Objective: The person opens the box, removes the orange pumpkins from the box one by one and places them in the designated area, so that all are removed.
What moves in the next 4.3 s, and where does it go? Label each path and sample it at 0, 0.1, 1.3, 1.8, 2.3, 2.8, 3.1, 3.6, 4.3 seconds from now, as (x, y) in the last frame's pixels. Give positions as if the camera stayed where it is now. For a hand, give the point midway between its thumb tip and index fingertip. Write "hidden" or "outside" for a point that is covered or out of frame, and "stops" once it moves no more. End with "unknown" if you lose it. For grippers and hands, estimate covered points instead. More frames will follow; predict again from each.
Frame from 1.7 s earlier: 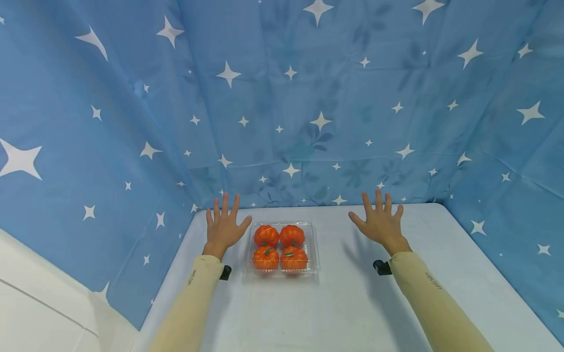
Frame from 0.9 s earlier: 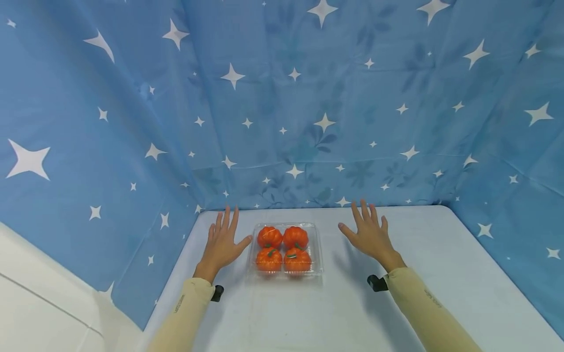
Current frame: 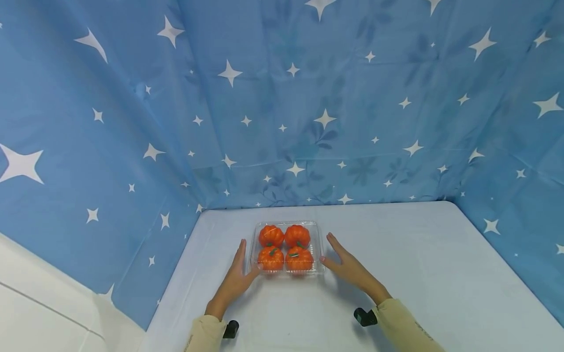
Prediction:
left hand: (257, 254) (258, 256) (263, 264) (259, 265) (257, 264) (264, 265) stops
right hand: (328, 247) (326, 252) (318, 261) (318, 260) (318, 262) (315, 264) (319, 263) (326, 263) (328, 262)

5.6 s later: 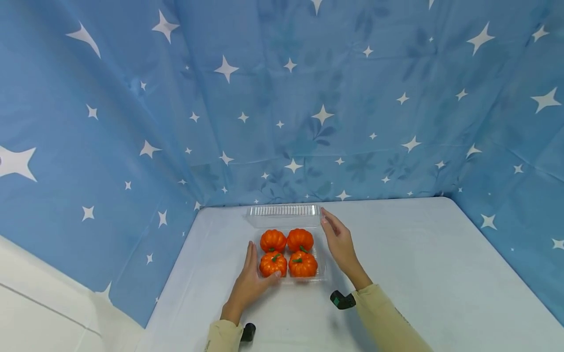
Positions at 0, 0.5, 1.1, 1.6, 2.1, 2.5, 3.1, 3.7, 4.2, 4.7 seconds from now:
right hand: (327, 215) (325, 192) (323, 192) (325, 208) (325, 200) (296, 221) (294, 245) (295, 240) (297, 235) (310, 227)

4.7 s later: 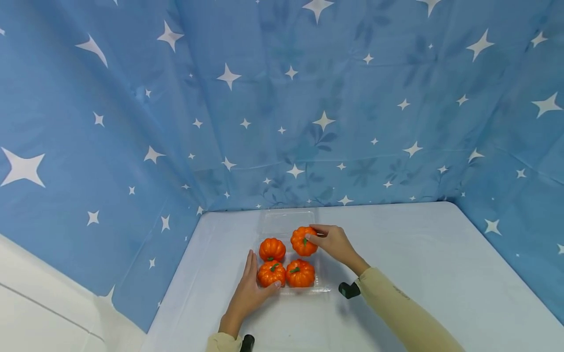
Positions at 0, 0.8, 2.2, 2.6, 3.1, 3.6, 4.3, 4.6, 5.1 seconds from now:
small orange pumpkin: (305, 241) (327, 238) (337, 249) stops
right hand: (312, 232) (338, 230) (349, 242) (351, 240) (344, 225) (313, 241) (297, 265) (296, 271) (295, 272)

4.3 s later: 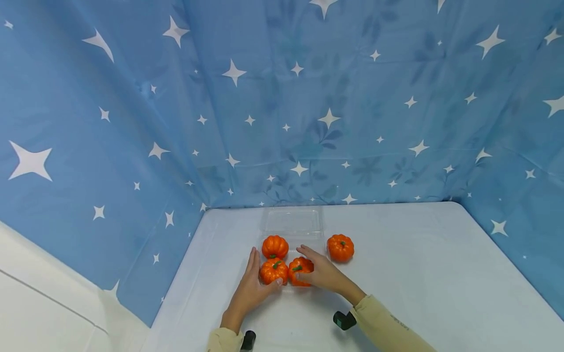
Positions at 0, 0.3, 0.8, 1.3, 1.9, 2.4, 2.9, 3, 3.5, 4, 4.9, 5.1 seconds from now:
small orange pumpkin: (302, 272) (302, 272) (301, 270) (302, 262) (307, 257) (320, 259) (336, 258) (340, 259) (352, 268) (349, 275) stops
right hand: (300, 263) (299, 270) (298, 270) (300, 260) (304, 254) (318, 254) (334, 254) (338, 255) (350, 262) (348, 271) stops

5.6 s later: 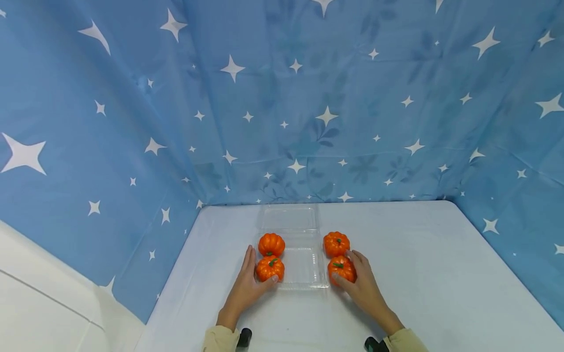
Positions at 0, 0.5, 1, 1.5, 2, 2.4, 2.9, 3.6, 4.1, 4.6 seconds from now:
small orange pumpkin: (271, 245) (271, 245) (271, 245) (271, 245) (271, 245) (271, 245) (271, 246) (273, 241) (280, 242) (288, 237)
right hand: (344, 263) (341, 247) (319, 234) (296, 228) (279, 232) (273, 240) (273, 245) (275, 239) (282, 237) (296, 230)

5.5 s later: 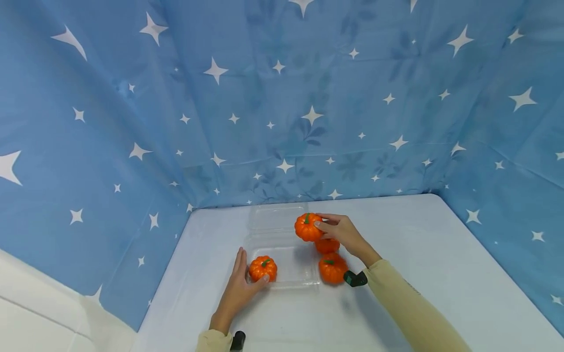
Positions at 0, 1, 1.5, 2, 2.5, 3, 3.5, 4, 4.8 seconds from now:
small orange pumpkin: (309, 227) (357, 230) (358, 238) stops
right hand: (320, 219) (369, 223) (371, 235) (370, 239) (374, 232) (362, 219) (338, 218) (312, 224) (278, 256)

